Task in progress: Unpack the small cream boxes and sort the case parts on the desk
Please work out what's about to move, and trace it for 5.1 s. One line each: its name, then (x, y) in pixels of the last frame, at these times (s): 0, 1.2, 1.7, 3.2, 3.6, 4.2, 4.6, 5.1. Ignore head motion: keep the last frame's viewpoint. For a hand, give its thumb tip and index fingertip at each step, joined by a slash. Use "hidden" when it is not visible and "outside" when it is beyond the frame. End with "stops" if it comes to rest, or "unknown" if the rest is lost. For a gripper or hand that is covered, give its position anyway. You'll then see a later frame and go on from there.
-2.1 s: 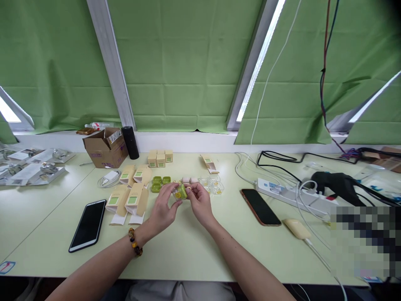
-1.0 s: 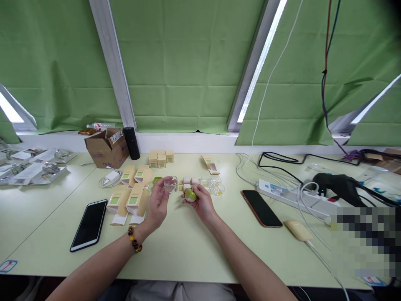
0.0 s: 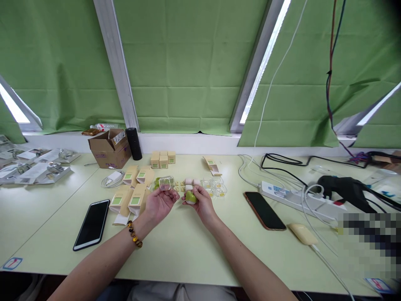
green plastic case base: (190, 197) (194, 194) (173, 184) (168, 181) (169, 181) (177, 186) (181, 186) (178, 191)
clear plastic case lid: (166, 183) (183, 203) (182, 205) (222, 200) stops
left hand: (165, 184)/(165, 190) (190, 210)/(184, 195) (174, 189)/(170, 181) (169, 183)/(163, 178) (169, 183)/(165, 179) (176, 187)/(173, 188) (171, 187)/(176, 188) (179, 198)/(179, 184)
right hand: (193, 187)/(194, 192) (197, 184)/(197, 189) (184, 196)/(184, 194) (227, 204)/(225, 206) (218, 191)/(216, 188) (179, 197)/(181, 183) (182, 195)/(183, 183) (181, 195)/(182, 186)

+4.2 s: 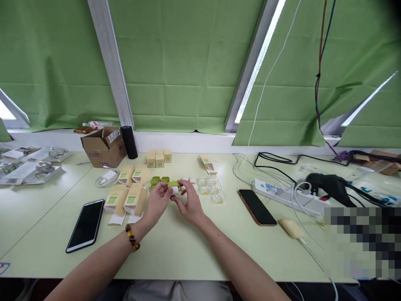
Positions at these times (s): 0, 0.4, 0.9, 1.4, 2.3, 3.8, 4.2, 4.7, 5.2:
green plastic case base: (174, 185) (177, 184) (174, 190) (175, 195) hidden (188, 183) (184, 186) (192, 181) (205, 175)
white rounded insert: (175, 191) (179, 189) (179, 190) (176, 190) (177, 193) (163, 179) (163, 181) (164, 181) (180, 192)
left hand: (172, 186)/(169, 186) (167, 186)/(173, 187) (175, 197)/(175, 183) (176, 197)/(177, 185) (175, 197)/(181, 187) (161, 179)/(162, 176) (162, 182)/(163, 178) (163, 182)/(165, 178) (182, 196)/(181, 186)
right hand: (175, 196)/(178, 182) (178, 194)/(180, 182) (177, 194)/(178, 185) (181, 189)/(178, 185) (182, 194)/(176, 185) (188, 186)/(189, 180) (185, 189)/(186, 181) (192, 184)/(194, 177) (205, 179)/(209, 172)

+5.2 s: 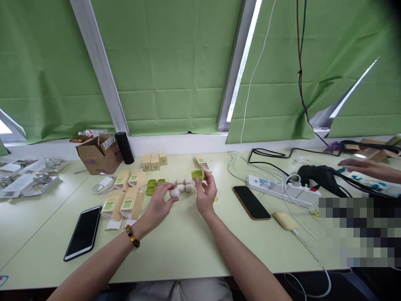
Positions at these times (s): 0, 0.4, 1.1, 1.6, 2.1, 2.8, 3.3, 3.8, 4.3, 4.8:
green plastic case base: (197, 175) (200, 174) (195, 176) (179, 186) (173, 189) (171, 195) (170, 192) (172, 191) (171, 192) (171, 193)
white rounded insert: (174, 193) (180, 194) (191, 195) hidden hidden hidden hidden hidden hidden hidden
small yellow ring clip: hidden hidden hidden hidden hidden (172, 197) (169, 189) (167, 189) (165, 192) (165, 194)
left hand: (177, 196)/(176, 187) (189, 197)/(192, 193) (187, 195)/(189, 192) (163, 191)/(165, 190) (164, 198)/(167, 188) (170, 199)/(170, 188) (169, 196)/(166, 189) (166, 192)/(168, 189) (167, 193)/(168, 190) (166, 194)/(167, 194)
right hand: (197, 178)/(201, 171) (199, 177)/(203, 170) (195, 180)/(199, 171) (179, 192)/(181, 180) (173, 195)/(176, 185) (178, 188)/(174, 197) (170, 199)/(173, 185) (171, 198)/(174, 185) (172, 198)/(172, 185) (171, 199)/(170, 186)

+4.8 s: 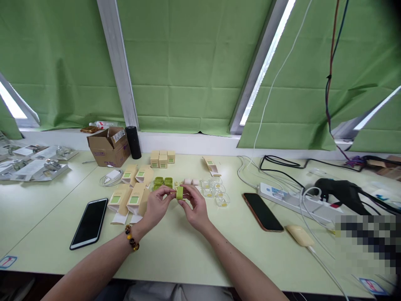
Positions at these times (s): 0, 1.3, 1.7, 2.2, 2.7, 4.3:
left hand: (175, 193)/(176, 193) (178, 199)/(179, 186) (177, 198)/(177, 189) (178, 201)/(182, 187) (176, 200)/(179, 191) (174, 194)/(173, 186)
right hand: (180, 199)/(180, 186) (182, 199)/(181, 186) (184, 196)/(181, 192) (185, 199)/(177, 192) (185, 197)/(178, 198) (187, 199)/(180, 200)

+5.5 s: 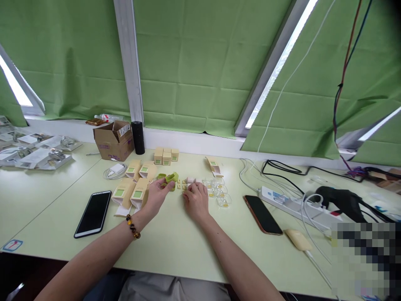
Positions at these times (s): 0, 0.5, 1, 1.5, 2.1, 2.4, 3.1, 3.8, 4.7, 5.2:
green plastic case base: hidden (171, 177) (176, 182) (179, 189) (171, 191) (172, 194) stops
right hand: (187, 193)/(185, 196) (190, 189)/(188, 190) (184, 195)/(186, 180) (182, 195)/(183, 183) (198, 188)/(197, 180) (197, 188)/(195, 180) (196, 189)/(194, 181) (196, 189)/(193, 184) (170, 219)/(176, 222) (171, 219)/(176, 222)

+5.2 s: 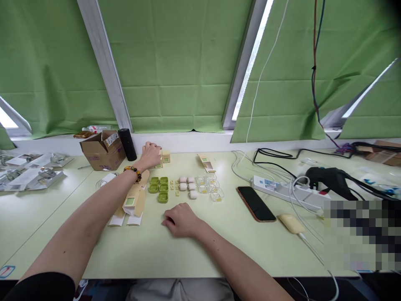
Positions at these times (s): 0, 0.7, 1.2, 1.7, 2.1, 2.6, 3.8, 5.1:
small cream box with green label: (166, 157) (166, 157) (171, 153) (170, 169) (172, 191) (170, 193) (165, 192) (165, 191)
left hand: (160, 155)/(161, 150) (168, 161)/(168, 151) (172, 158)/(171, 149) (166, 164)/(161, 158) (167, 184)/(163, 179) (165, 193)/(175, 189) (160, 200)/(164, 190) (164, 200)/(175, 192)
right hand: (166, 222)/(171, 224) (166, 222)/(171, 222) (166, 222)/(172, 223) (176, 201)/(177, 195) (175, 201)/(180, 177) (175, 203)/(178, 182) (172, 200)/(176, 183) (175, 202)/(174, 184)

